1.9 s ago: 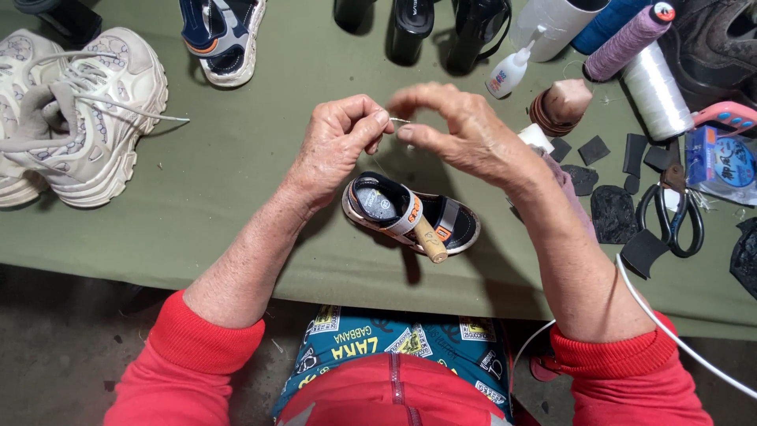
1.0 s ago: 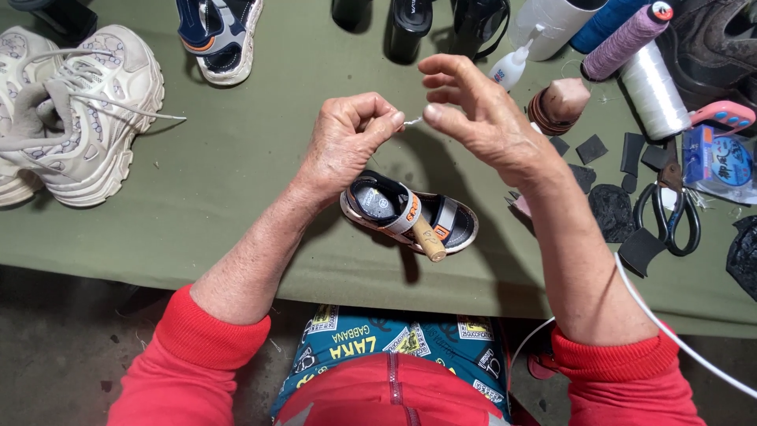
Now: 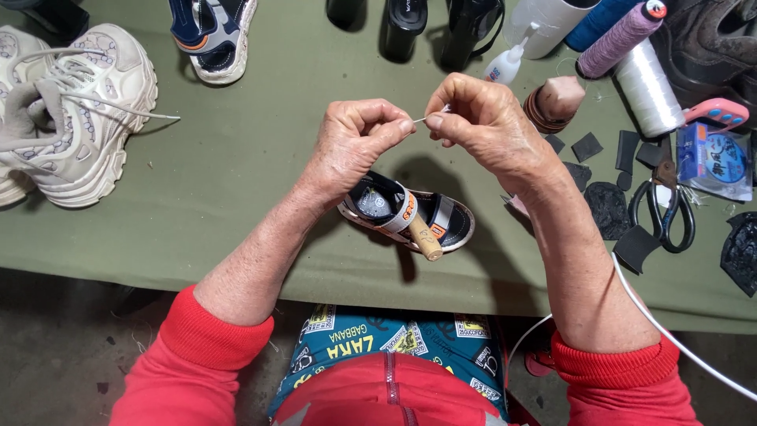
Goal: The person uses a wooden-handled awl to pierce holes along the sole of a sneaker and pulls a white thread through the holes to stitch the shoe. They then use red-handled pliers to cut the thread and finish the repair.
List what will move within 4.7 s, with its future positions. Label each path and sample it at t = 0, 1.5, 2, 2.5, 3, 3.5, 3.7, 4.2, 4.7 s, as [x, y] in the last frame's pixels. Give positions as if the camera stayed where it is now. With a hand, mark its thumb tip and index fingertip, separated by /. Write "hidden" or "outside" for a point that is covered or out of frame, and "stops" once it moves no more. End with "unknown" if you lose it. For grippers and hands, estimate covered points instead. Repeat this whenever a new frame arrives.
navy and gray child's sandal: [405, 215] [405, 215] [405, 215] [405, 215] [404, 215] [397, 226] [398, 240] [397, 262] [400, 262]
wooden-handled awl: [423, 235] [423, 235] [423, 235] [423, 235] [423, 235] [418, 276] [415, 299] [413, 311] [418, 311]
white thread: [420, 120] [419, 123] [426, 121] [416, 135] [392, 152] [397, 171] [397, 195] [392, 224] [403, 227]
left hand: [411, 126]/[409, 136] [414, 125]/[407, 137] [422, 121]/[418, 131] [410, 125]/[410, 122] [368, 195]/[349, 136] [360, 219]/[356, 210] [357, 237]/[356, 231] [377, 249]/[356, 222] [387, 260]/[392, 215]
right hand: [426, 120]/[431, 124] [427, 125]/[432, 131] [429, 123]/[438, 123] [424, 138]/[426, 134] [416, 160]/[419, 157] [427, 176]/[429, 177] [430, 202]/[430, 203] [418, 223]/[420, 224] [418, 227]/[419, 226]

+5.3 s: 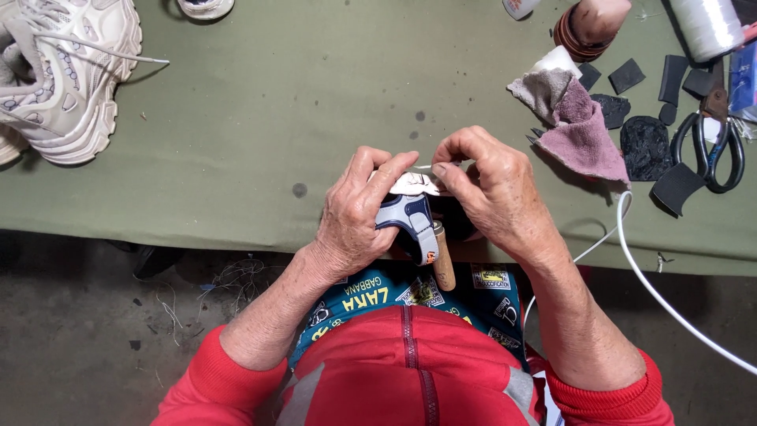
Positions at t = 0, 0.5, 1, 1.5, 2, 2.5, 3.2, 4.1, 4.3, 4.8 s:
navy and gray child's sandal: [422, 213] [423, 214] [435, 215] [454, 213] [468, 221] [468, 222] [470, 229] [476, 234] [483, 233] [484, 231]
wooden-handled awl: [442, 259] [442, 258] [456, 259] [464, 252] [455, 255] [455, 266] [465, 301] [467, 301] [477, 275] [469, 301]
white thread: [423, 167] [428, 179] [432, 180] [422, 170] [426, 172] [423, 175] [422, 179] [429, 188] [436, 190] [432, 182]
left hand: [406, 201]/[415, 156] [409, 200]/[418, 168] [424, 201]/[430, 181] [435, 200]/[442, 186] [449, 222]/[453, 200] [447, 253]/[446, 205] [425, 212]/[441, 202] [442, 224]/[451, 211] [459, 244]/[454, 210] [445, 214]/[452, 204]
right hand: [440, 165]/[440, 165] [437, 175]/[437, 177] [443, 180]/[449, 180] [485, 245]/[494, 240] [451, 267]/[458, 248] [449, 273]/[445, 262] [466, 298]/[441, 302] [466, 304]/[471, 322] [478, 285]/[480, 282] [472, 301]/[450, 298]

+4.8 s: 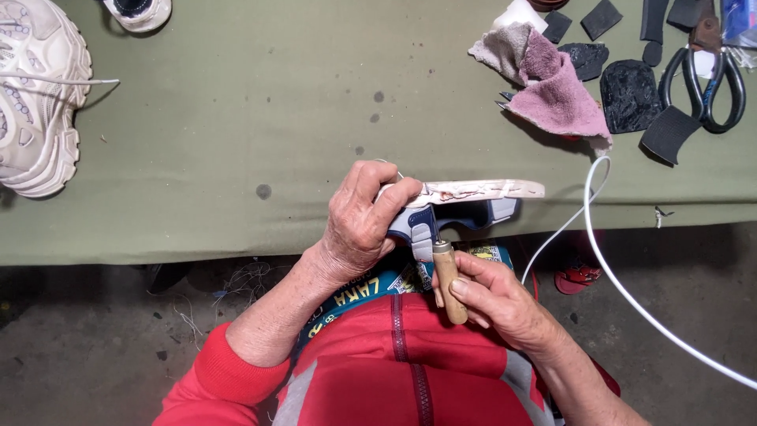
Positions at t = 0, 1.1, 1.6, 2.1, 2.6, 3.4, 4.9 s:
navy and gray child's sandal: [447, 209] [456, 202] [458, 198] [461, 193] [409, 128] [422, 146] [433, 164]
wooden-handled awl: [450, 282] [452, 260] [461, 250] [466, 244] [463, 259] [474, 169] [476, 178]
white thread: [388, 164] hidden hidden [444, 163] [436, 159] [423, 152] hidden
left hand: [407, 197]/[414, 185] [413, 193]/[418, 158] [421, 187]/[418, 150] [416, 181]/[416, 145] [382, 136]/[357, 102] [389, 152]/[371, 117] [412, 177]/[404, 148]
right hand: [452, 282]/[432, 281] [450, 268]/[450, 271] [454, 262]/[459, 254] [464, 254]/[470, 245] [456, 273]/[460, 262] [441, 167]/[438, 151] [450, 171]/[451, 177]

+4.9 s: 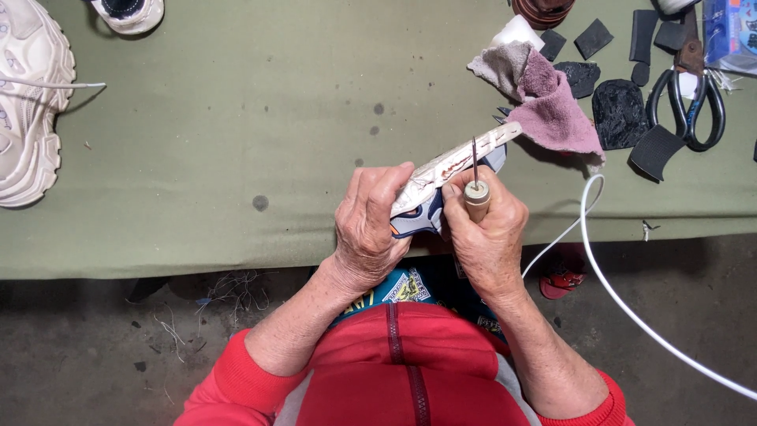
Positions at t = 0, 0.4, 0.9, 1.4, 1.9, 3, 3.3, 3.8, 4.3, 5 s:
navy and gray child's sandal: [438, 183] [435, 183] [433, 199] [441, 201] [441, 202] [437, 204] [434, 207] [441, 194] [428, 156] [397, 149]
wooden-handled awl: [477, 196] [476, 196] [467, 199] [502, 162] [495, 161] [496, 133] [466, 160] [556, 52] outside outside
white thread: hidden hidden [436, 188] [452, 186] [448, 188] [427, 165] [426, 164] [460, 125] [422, 80] [450, 72]
left hand: [416, 195]/[409, 168] [415, 191]/[404, 165] [426, 198]/[412, 166] [425, 197]/[414, 165] [421, 199]/[410, 164] [414, 186]/[416, 181] [411, 187]/[416, 180] [397, 181]/[404, 175] [389, 161]/[381, 112] [420, 92]/[422, 112]
right hand: [451, 188]/[452, 195] [446, 192]/[448, 195] [440, 184]/[447, 183] [461, 167]/[464, 168] [457, 162]/[468, 170] [449, 153]/[451, 159] [429, 180]/[432, 173] [491, 77]/[491, 72] [441, 43]/[445, 35] [493, 7]/outside

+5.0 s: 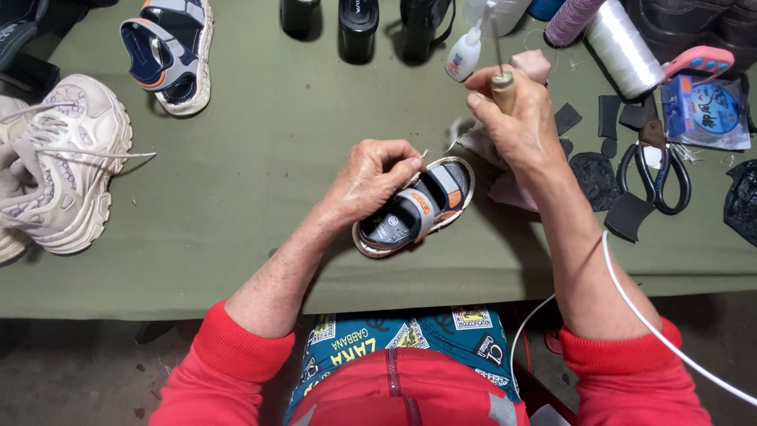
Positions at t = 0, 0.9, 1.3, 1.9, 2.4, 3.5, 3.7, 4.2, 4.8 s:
wooden-handled awl: [503, 90] [440, 151] [460, 119] [442, 108] [424, 154] [430, 162] stops
white thread: [440, 148] [416, 113] [399, 154] [419, 131] [409, 127] [442, 97] [437, 93] [436, 97] [437, 102]
pink cloth: [499, 172] [499, 172] [499, 172] [499, 172] [499, 172] [499, 172] [499, 172] [499, 172] [494, 134]
left hand: [415, 163]/[417, 178] [435, 99]/[431, 108] [421, 101]/[420, 122] [409, 134]/[413, 140] [401, 135]/[406, 140] [426, 106]/[427, 116] [419, 98]/[421, 114] [419, 96]/[423, 111] [420, 103]/[423, 117]
right hand: [472, 100]/[468, 89] [406, 149]/[407, 126] [422, 117]/[426, 117] [428, 109]/[435, 108] [412, 159]/[415, 144] [667, 169]/[669, 162] [671, 175]/[683, 173] [580, 170]/[593, 157] [531, 138]/[535, 145]

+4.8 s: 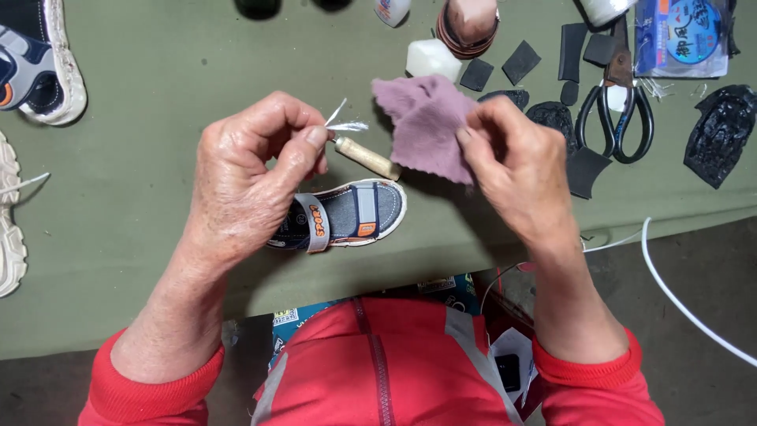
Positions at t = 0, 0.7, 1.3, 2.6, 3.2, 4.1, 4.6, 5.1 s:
navy and gray child's sandal: [337, 215] [337, 215] [334, 218] [306, 270] [306, 269] [312, 270] [313, 269] [310, 275]
white thread: [338, 125] [363, 112] [377, 99] [370, 184] [362, 176] [359, 178] [361, 180] [368, 186]
pink cloth: [427, 125] [399, 94] stops
red-handled thread snips: [443, 155] [443, 155] [443, 155] [455, 164] [406, 230] [334, 241] stops
left hand: [317, 130]/[324, 148] [334, 132]/[336, 147] [284, 205]/[299, 187] [338, 195]/[322, 209] [324, 186]/[319, 196] [321, 188]/[318, 200] [326, 188]/[323, 198] [336, 197]/[331, 207]
right hand: [469, 129]/[474, 136] [334, 176]/[335, 196] [355, 129]/[342, 147] [457, 178]/[479, 131] [421, 246]/[414, 224] [344, 252]/[341, 248] [343, 251]/[339, 248] [347, 255]/[341, 260]

